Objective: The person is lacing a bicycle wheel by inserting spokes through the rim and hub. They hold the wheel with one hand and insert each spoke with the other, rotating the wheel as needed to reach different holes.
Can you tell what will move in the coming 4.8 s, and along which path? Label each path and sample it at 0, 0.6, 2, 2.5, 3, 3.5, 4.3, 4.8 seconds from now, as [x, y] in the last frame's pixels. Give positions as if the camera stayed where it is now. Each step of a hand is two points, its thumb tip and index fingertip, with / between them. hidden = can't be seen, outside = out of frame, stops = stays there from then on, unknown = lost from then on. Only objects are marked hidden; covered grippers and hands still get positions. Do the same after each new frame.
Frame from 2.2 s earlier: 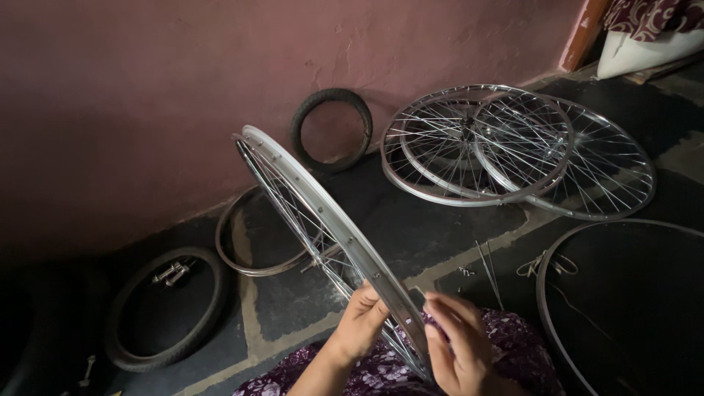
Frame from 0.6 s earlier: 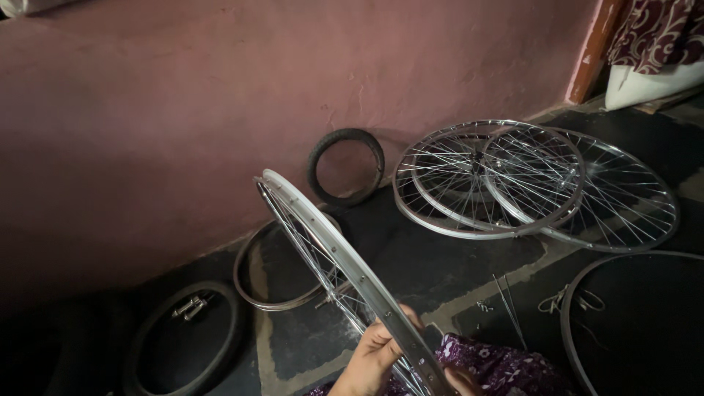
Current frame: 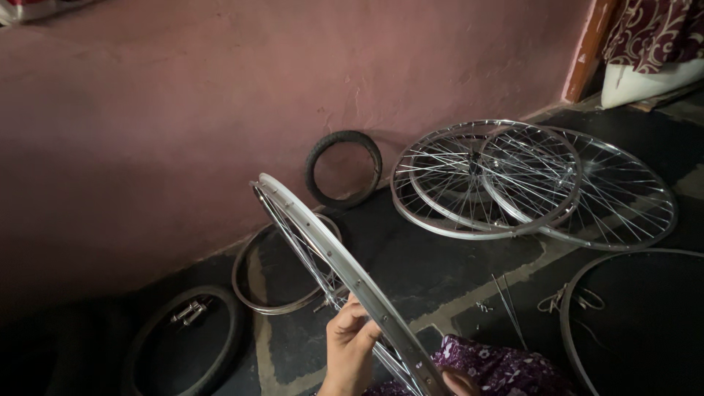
partly laced silver bicycle wheel: [345, 288] [342, 286] [302, 279] [314, 282] [309, 284] [314, 290] [297, 285] [294, 283]
left hand: [382, 321]/[383, 316] [350, 318]/[351, 283] [262, 363]/[251, 289] [286, 364]/[271, 295] [278, 391]/[257, 324] [313, 390]/[278, 347] [268, 387]/[268, 342] [263, 392]/[264, 338]
right hand: [443, 386]/[441, 357] [411, 389]/[427, 356] [312, 286]/[297, 269] [316, 279]/[315, 291] [312, 286]/[303, 280] [310, 299]/[309, 297] [495, 305]/[490, 299] [468, 334]/[474, 328]

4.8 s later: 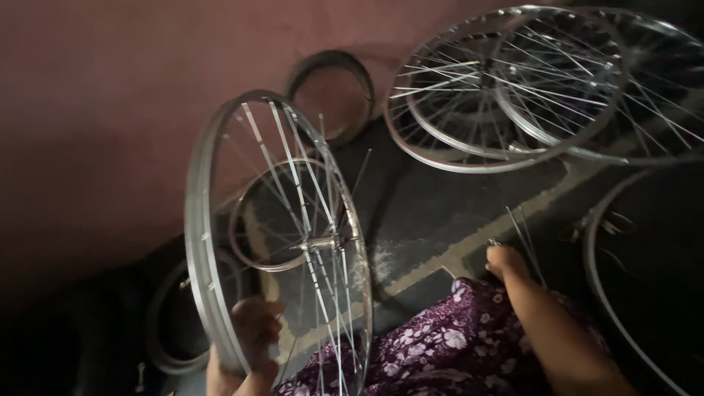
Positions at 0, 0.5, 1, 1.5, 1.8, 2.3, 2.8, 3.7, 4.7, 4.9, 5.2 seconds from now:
partly laced silver bicycle wheel: [284, 247] [306, 250] [339, 251] [350, 240] [358, 245] [355, 253] [341, 258] [338, 258] [347, 244] stops
left hand: [268, 365]/[260, 310] [320, 322]/[311, 278] [382, 316]/[402, 291] [395, 270]/[405, 272] [395, 282]/[402, 278] [396, 272]/[402, 270] [393, 277]/[400, 268] [398, 289]/[403, 273] [394, 278]/[404, 279] [393, 279]/[402, 277] [393, 271]/[406, 264]
right hand: [481, 261]/[487, 254] [417, 333]/[414, 334] [439, 384]/[439, 379] [439, 366]/[441, 371] [465, 317]/[459, 316] [428, 289]/[421, 283] [398, 309]/[393, 288] [410, 314]/[403, 298] [441, 351]/[452, 317] [438, 350]/[451, 316] [430, 343]/[448, 315]

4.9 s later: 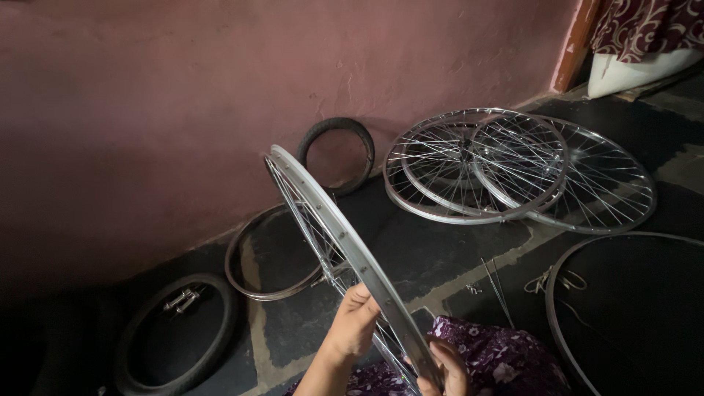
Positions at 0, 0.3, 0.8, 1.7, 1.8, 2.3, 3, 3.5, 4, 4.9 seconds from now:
partly laced silver bicycle wheel: [347, 267] [347, 266] [296, 269] [288, 266] [290, 268] [296, 266] [308, 263] [310, 264] [316, 273] [297, 266]
left hand: [383, 297]/[391, 297] [384, 290]/[395, 287] [282, 338]/[257, 289] [240, 358]/[230, 301] [241, 360]/[231, 306] [250, 363]/[242, 309] [267, 368]/[257, 313] [270, 385]/[260, 333] [320, 363]/[291, 319] [269, 350]/[258, 303]
right hand: [416, 378]/[429, 345] [409, 372]/[426, 343] [333, 389]/[314, 376] [346, 229]/[348, 231] [344, 231]/[347, 230] [350, 229]/[353, 215] [304, 262]/[295, 251] [309, 257]/[305, 252] [314, 271]/[313, 268] [492, 291]/[484, 283]

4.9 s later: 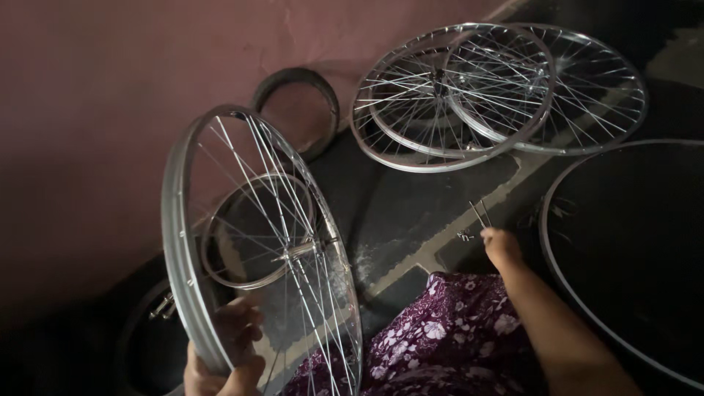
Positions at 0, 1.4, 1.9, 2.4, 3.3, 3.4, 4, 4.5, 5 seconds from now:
partly laced silver bicycle wheel: [266, 259] [312, 239] [340, 237] [337, 237] [329, 251] [328, 252] [323, 252] [319, 247] [317, 246]
left hand: [254, 357]/[230, 310] [366, 274]/[343, 239] [375, 266]/[383, 256] [376, 266]/[383, 276] [362, 270]/[369, 262] [361, 269]/[367, 261] [365, 271]/[369, 261] [358, 278]/[367, 267] [354, 276]/[367, 270]
right hand: [483, 227]/[473, 221] [415, 360]/[413, 356] [423, 364]/[419, 362] [413, 361]/[408, 358] [386, 284]/[374, 271] [382, 291]/[367, 276] [371, 295]/[363, 279] [364, 308]/[359, 288] [383, 308]/[365, 284]

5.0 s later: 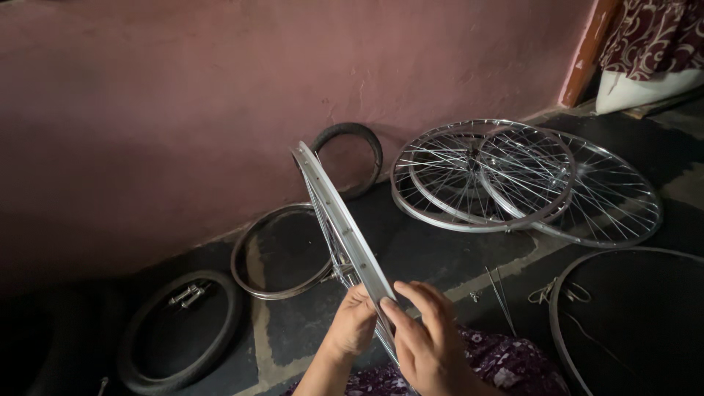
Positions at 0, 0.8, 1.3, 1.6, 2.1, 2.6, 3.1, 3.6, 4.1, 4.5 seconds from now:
left hand: [377, 298]/[388, 297] [384, 301]/[389, 294] [383, 294]/[388, 288] [381, 291]/[388, 293] [383, 297]/[389, 302] [387, 301]/[387, 301] [391, 303]/[398, 294] stops
right hand: [400, 324]/[391, 297] [411, 377]/[427, 347] [404, 324]/[395, 292] [402, 328]/[393, 295] [409, 334]/[395, 303] [412, 336]/[398, 314] [408, 318]/[399, 299] [399, 314]/[402, 295] stops

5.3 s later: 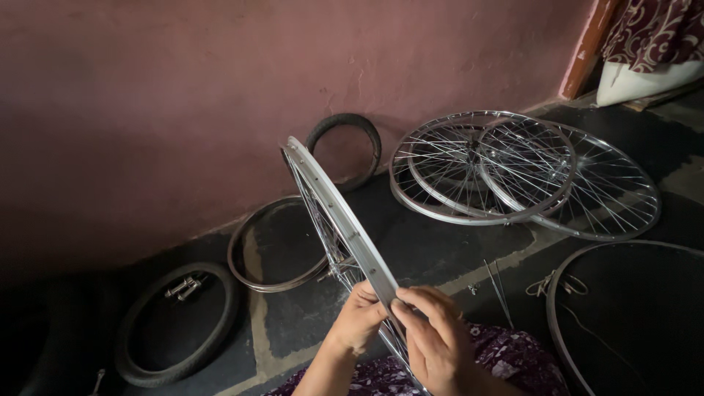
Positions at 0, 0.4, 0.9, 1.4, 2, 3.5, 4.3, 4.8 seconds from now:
partly laced silver bicycle wheel: [350, 260] [349, 259] [357, 262] [354, 264] [355, 264] [369, 258] [367, 259] [369, 252]
left hand: [394, 301]/[401, 294] [392, 302]/[401, 294] [390, 301]/[401, 297] [384, 302]/[396, 291] [383, 303]/[395, 300] [400, 325]/[409, 313] [396, 305]/[409, 306] [393, 306]/[404, 293]
right hand: [408, 318]/[397, 299] [410, 318]/[399, 299] [386, 293]/[379, 282] [377, 285]/[372, 281] [359, 261]/[359, 258] [379, 261]/[377, 256] stops

